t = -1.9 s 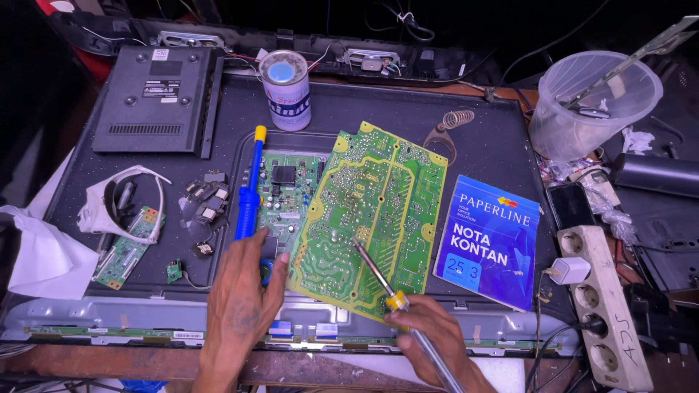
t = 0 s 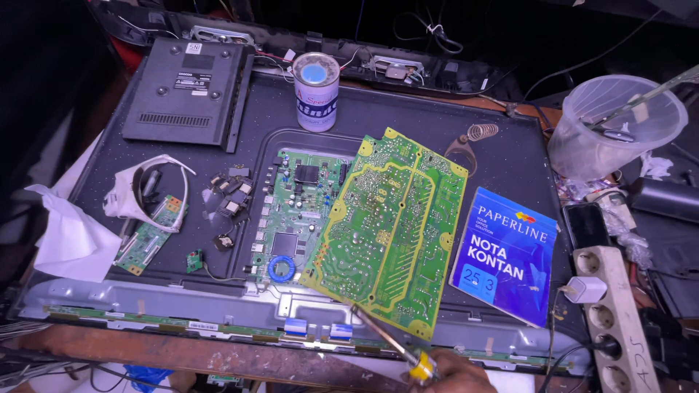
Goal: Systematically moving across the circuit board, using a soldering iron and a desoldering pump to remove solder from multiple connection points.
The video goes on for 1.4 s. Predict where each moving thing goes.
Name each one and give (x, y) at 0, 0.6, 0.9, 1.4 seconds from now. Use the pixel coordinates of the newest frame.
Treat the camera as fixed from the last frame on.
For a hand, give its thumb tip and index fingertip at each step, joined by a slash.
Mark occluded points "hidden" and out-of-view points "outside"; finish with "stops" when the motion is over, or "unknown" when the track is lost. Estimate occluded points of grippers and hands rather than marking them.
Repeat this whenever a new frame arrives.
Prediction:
blue and yellow desoldering pump: hidden (375, 375) (310, 285) (326, 212)
soldering iron with yellow collar: (424, 369) (472, 312) (436, 313) (456, 294)
right hand: outside/(412, 391) (471, 338)/(477, 298) (428, 326)/(435, 295) (452, 299)/(445, 275)

